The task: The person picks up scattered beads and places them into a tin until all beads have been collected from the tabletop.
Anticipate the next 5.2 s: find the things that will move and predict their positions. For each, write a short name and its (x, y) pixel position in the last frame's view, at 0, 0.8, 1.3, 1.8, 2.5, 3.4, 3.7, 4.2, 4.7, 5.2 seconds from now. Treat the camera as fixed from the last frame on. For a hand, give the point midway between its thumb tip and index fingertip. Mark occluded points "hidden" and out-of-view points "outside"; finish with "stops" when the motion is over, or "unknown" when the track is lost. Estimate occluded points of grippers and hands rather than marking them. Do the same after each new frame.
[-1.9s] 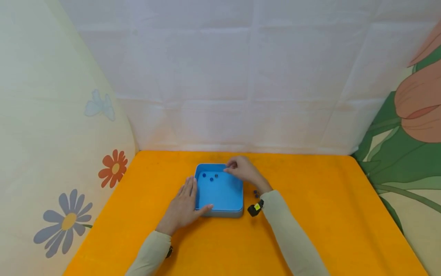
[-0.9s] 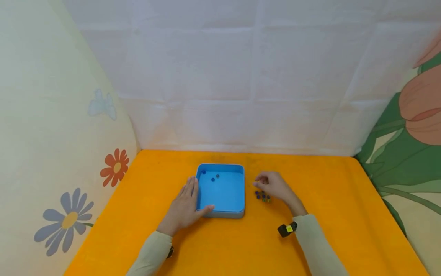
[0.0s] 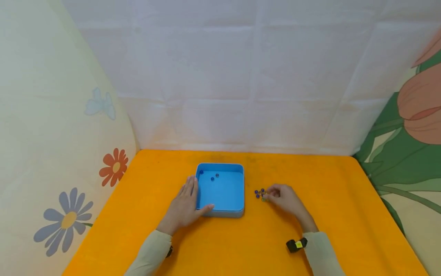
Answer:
right hand: (257, 196) (262, 202) (262, 202) (261, 202) (262, 203) (262, 203) (262, 203) (262, 203) (261, 200) (257, 196)

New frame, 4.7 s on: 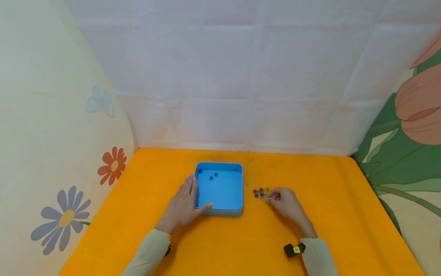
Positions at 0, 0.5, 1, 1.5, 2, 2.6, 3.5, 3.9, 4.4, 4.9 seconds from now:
yellow-green glass bead: (266, 200) (261, 197) (256, 191) (253, 189) (249, 186) (244, 182) (239, 179) (236, 176) (232, 173) (228, 171)
right hand: (259, 199) (255, 196) (249, 191) (245, 188) (242, 185) (237, 181) (231, 178) (228, 176) (224, 173) (220, 171)

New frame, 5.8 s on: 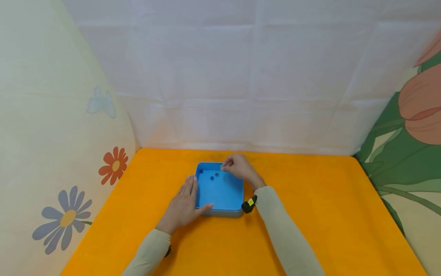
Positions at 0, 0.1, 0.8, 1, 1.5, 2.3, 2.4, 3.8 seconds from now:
yellow-green glass bead: (222, 169) (220, 168) (214, 169) (213, 169) (211, 170) (202, 173) stops
right hand: (214, 168) (213, 168) (207, 168) (205, 168) (203, 170) (200, 170) (200, 169) (250, 180)

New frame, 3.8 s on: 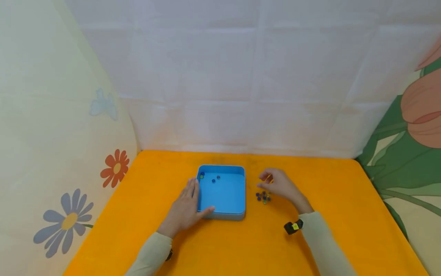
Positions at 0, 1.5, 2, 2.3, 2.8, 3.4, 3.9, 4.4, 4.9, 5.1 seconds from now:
yellow-green glass bead: (270, 192) (270, 192) (271, 193) (271, 193) (272, 193) (270, 189) (266, 186) (263, 184) (259, 182) (257, 182)
right hand: (251, 183) (264, 193) (263, 194) (263, 195) (264, 195) (263, 191) (259, 187) (255, 184) (251, 182) (249, 182)

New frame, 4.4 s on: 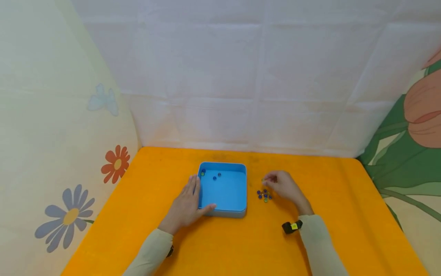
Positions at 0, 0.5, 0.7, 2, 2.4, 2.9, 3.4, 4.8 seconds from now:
yellow-green glass bead: (263, 182) (259, 181) (258, 181) (241, 174) (235, 173) (229, 172) (225, 168) (212, 169)
right hand: (255, 182) (251, 180) (250, 180) (233, 173) (227, 172) (221, 171) (217, 168) (204, 168)

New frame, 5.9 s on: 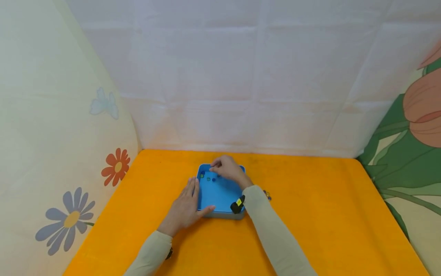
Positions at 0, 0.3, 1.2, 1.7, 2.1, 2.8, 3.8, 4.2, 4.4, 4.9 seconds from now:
right hand: (203, 169) (204, 169) (218, 167) (230, 172) (236, 178) (253, 191) (262, 199) stops

